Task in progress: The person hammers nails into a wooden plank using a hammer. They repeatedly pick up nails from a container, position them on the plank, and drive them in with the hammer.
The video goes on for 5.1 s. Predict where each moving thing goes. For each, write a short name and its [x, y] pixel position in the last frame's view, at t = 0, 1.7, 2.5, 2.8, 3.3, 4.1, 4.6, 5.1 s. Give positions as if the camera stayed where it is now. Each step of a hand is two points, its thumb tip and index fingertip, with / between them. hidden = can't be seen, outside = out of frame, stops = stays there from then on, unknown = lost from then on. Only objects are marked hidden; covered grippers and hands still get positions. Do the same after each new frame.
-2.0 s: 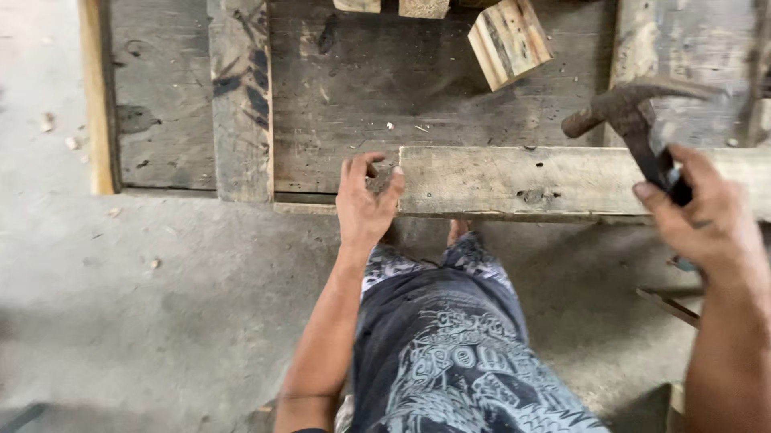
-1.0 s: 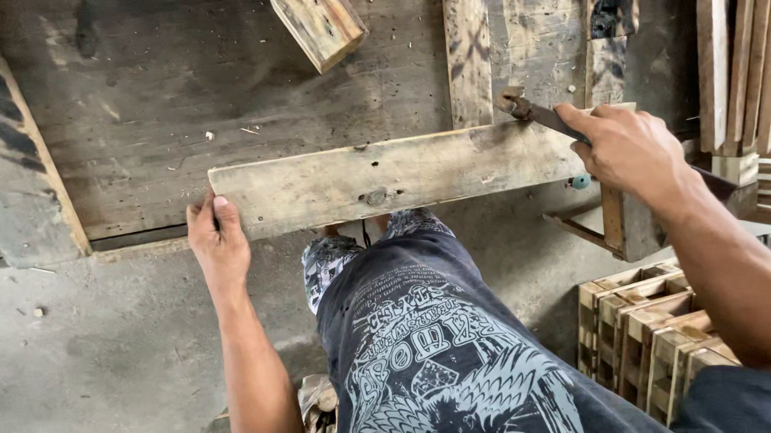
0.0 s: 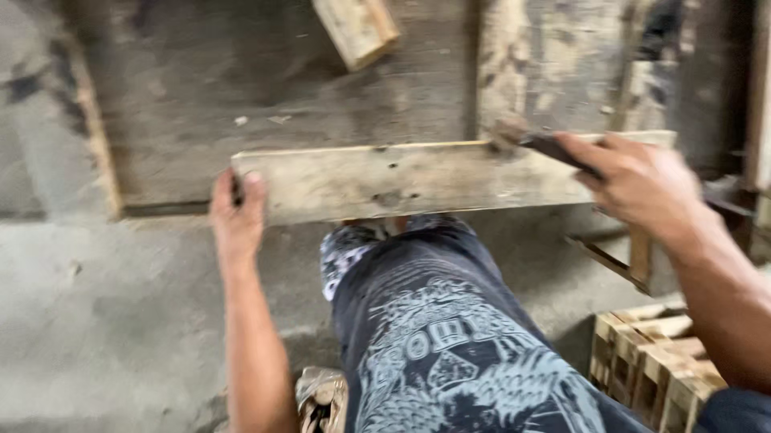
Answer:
claw hammer with black handle: [545, 144] [566, 63] [471, 156] [459, 165] [390, 261] [456, 246] [411, 64] [379, 76]
long pale wooden plank: [446, 177] [428, 178] stops
thin metal nail: hidden hidden [217, 208] [240, 198] [257, 156] [284, 89] [305, 158] [299, 158]
left hand: [258, 177]/[245, 170] [369, 196]/[368, 173] [212, 212]/[201, 202] [239, 195]/[239, 184] [339, 120]/[336, 109] [295, 89]/[298, 75] [312, 158]/[306, 154] [308, 158]/[302, 153]
right hand: [582, 172]/[572, 131] [584, 148]/[590, 115] [477, 190]/[471, 159] [470, 197]/[464, 166] [424, 273]/[390, 258] [455, 275]/[452, 246] [421, 86]/[418, 68] [389, 90]/[380, 71]

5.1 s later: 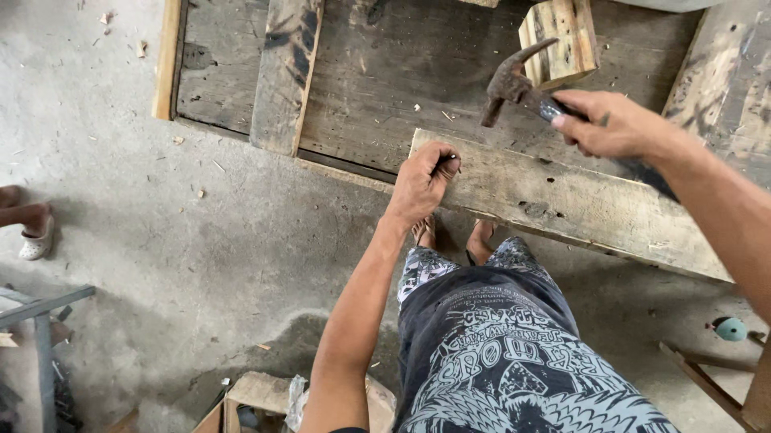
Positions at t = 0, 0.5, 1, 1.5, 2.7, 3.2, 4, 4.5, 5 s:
claw hammer with black handle: [548, 108] [626, 200] [649, 217] [536, 183] [553, 193] [560, 201] [556, 190] [582, 197] outside
long pale wooden plank: [590, 204] [590, 204] [590, 204] [590, 204] [609, 204] [601, 200] [616, 189] [603, 186] [604, 180]
thin metal nail: [449, 159] [450, 173] [458, 147] [467, 153] hidden hidden hidden hidden hidden
left hand: [458, 161]/[454, 156] [454, 174]/[453, 168] [462, 151]/[461, 143] [468, 155]/[469, 147] [451, 126]/[452, 110] [450, 128]/[453, 110] [457, 129]/[460, 105] [455, 125]/[455, 100] [454, 123]/[451, 96]
right hand: [555, 123]/[548, 104] [611, 231]/[626, 189] [605, 268]/[645, 228] [536, 226]/[551, 194] [534, 213]/[556, 192] [538, 228]/[569, 205] [523, 222]/[540, 230] [536, 215]/[563, 224] outside

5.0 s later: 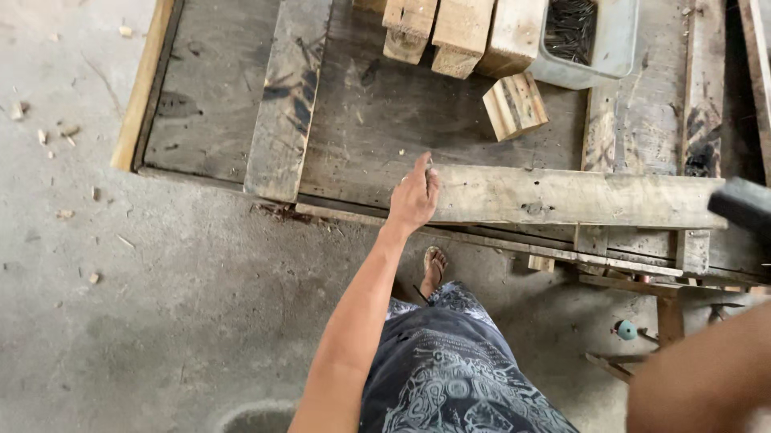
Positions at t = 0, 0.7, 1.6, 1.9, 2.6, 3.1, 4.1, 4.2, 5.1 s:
claw hammer with black handle: [744, 204] [695, 259] [500, 216] [532, 284] [596, 338] [696, 338] [631, 365] [622, 368] [605, 339]
long pale wooden plank: [578, 198] [574, 195] [572, 173] [573, 173] [527, 216] [557, 239] [551, 244] [551, 244] [536, 232]
short striped wooden block: [514, 106] [514, 106] [514, 106] [514, 106] [514, 106] [514, 106] [538, 184] [537, 191] hidden
left hand: [434, 170]/[426, 150] [434, 176]/[424, 151] [434, 178]/[421, 145] [435, 177]/[416, 144] [478, 243]/[512, 179] [512, 273]/[534, 207] [505, 195]/[510, 169] [506, 186]/[505, 175] [487, 215]/[476, 213]
right hand: [731, 243]/[756, 248] [608, 230]/[636, 223] [505, 261]/[520, 256] [518, 310]/[529, 312] [573, 349]/[581, 357] [648, 336]/[661, 343] [585, 360]/[594, 369] [582, 361]/[595, 369] [569, 334]/[577, 343]

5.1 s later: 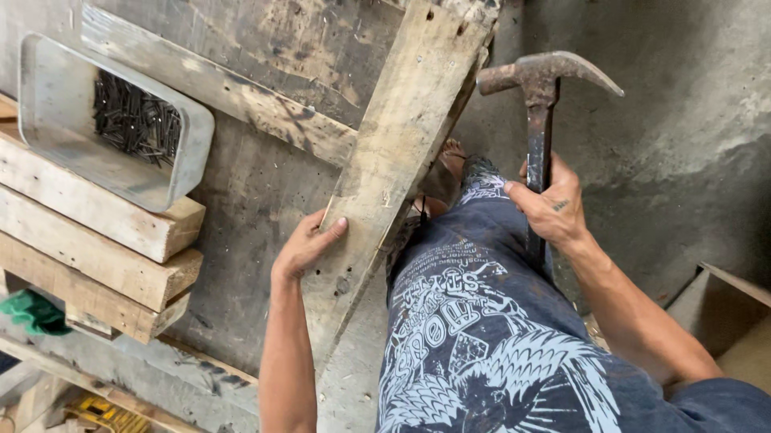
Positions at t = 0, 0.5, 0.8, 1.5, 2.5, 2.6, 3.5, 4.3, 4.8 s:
claw hammer with black handle: [540, 135] [556, 122] [519, 142] [483, 129] [512, 104] [511, 106] [497, 118] [485, 106] [461, 150]
long pale wooden plank: [379, 174] [390, 170] [393, 163] [375, 173] stops
small bunch of nails: hidden hidden hidden hidden [143, 125] [131, 122] [318, 212] [372, 193] [383, 196]
left hand: [347, 224]/[351, 212] [369, 219]/[366, 188] [391, 210]/[360, 161] [179, 109]/[155, 93] [118, 111]/[123, 100] [104, 112]/[113, 100] [310, 207]/[307, 201] [381, 183]/[373, 181] [390, 183]/[382, 177]
right hand: [508, 185]/[525, 177] [523, 175]/[544, 168] [515, 180]/[536, 153] [510, 161]/[524, 141] [524, 151]/[539, 129] [523, 151]/[541, 124] [504, 151]/[529, 140] [497, 146]/[520, 125] [488, 169]/[499, 145]

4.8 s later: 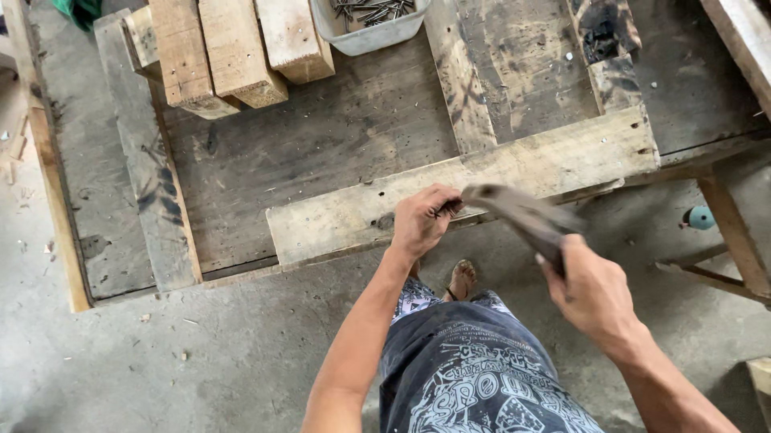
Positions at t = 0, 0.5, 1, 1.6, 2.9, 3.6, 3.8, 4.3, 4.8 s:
claw hammer with black handle: [536, 231] [529, 231] [558, 305] [556, 309] [572, 305] [523, 272] [532, 280] [513, 276] [523, 280]
left hand: [459, 205]/[461, 196] [459, 207]/[462, 198] [427, 246]/[407, 161] [424, 246]/[407, 170] [432, 248]/[418, 163] [426, 220]/[430, 168] [421, 213]/[433, 160] [424, 220]/[432, 164] [422, 222]/[431, 163]
right hand: [541, 258]/[563, 252] [542, 261]/[561, 255] [542, 332]/[561, 339] [543, 334]/[559, 338] [550, 326]/[564, 330] [518, 296]/[530, 290] [523, 300]/[533, 289] [536, 300]/[534, 285] [531, 294]/[537, 283]

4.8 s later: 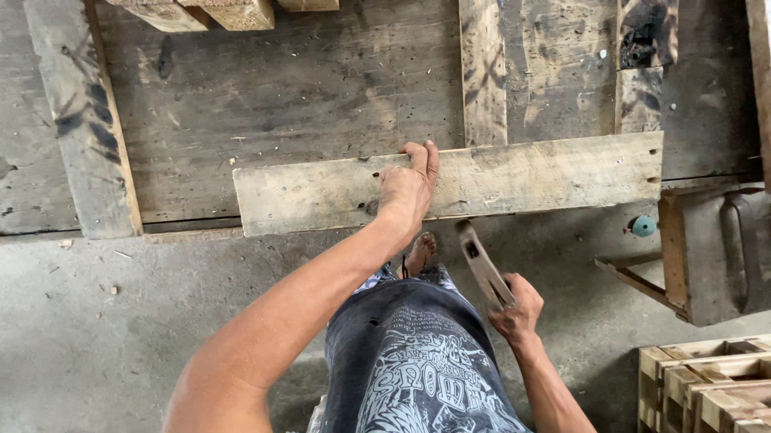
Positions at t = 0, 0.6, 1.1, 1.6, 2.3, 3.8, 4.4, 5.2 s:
claw hammer with black handle: [489, 272] [452, 293] [397, 282] [400, 263] [652, 329] [540, 226] stops
long pale wooden plank: [455, 183] [433, 186] [443, 180] [446, 177] [451, 176] [454, 162] [455, 159] [449, 164]
left hand: [404, 201]/[425, 140] [400, 235]/[400, 141] [390, 228]/[393, 135] [395, 226]/[398, 135] [420, 218]/[432, 134] [411, 167]/[445, 126] [417, 167]/[447, 121] [452, 201]/[442, 119]
right hand: [493, 286]/[501, 278] [472, 321]/[476, 303] [413, 298]/[420, 282] [407, 281]/[420, 267] [696, 351]/[708, 336] [522, 252]/[539, 255] [517, 252]/[538, 256] [523, 248]/[537, 251]

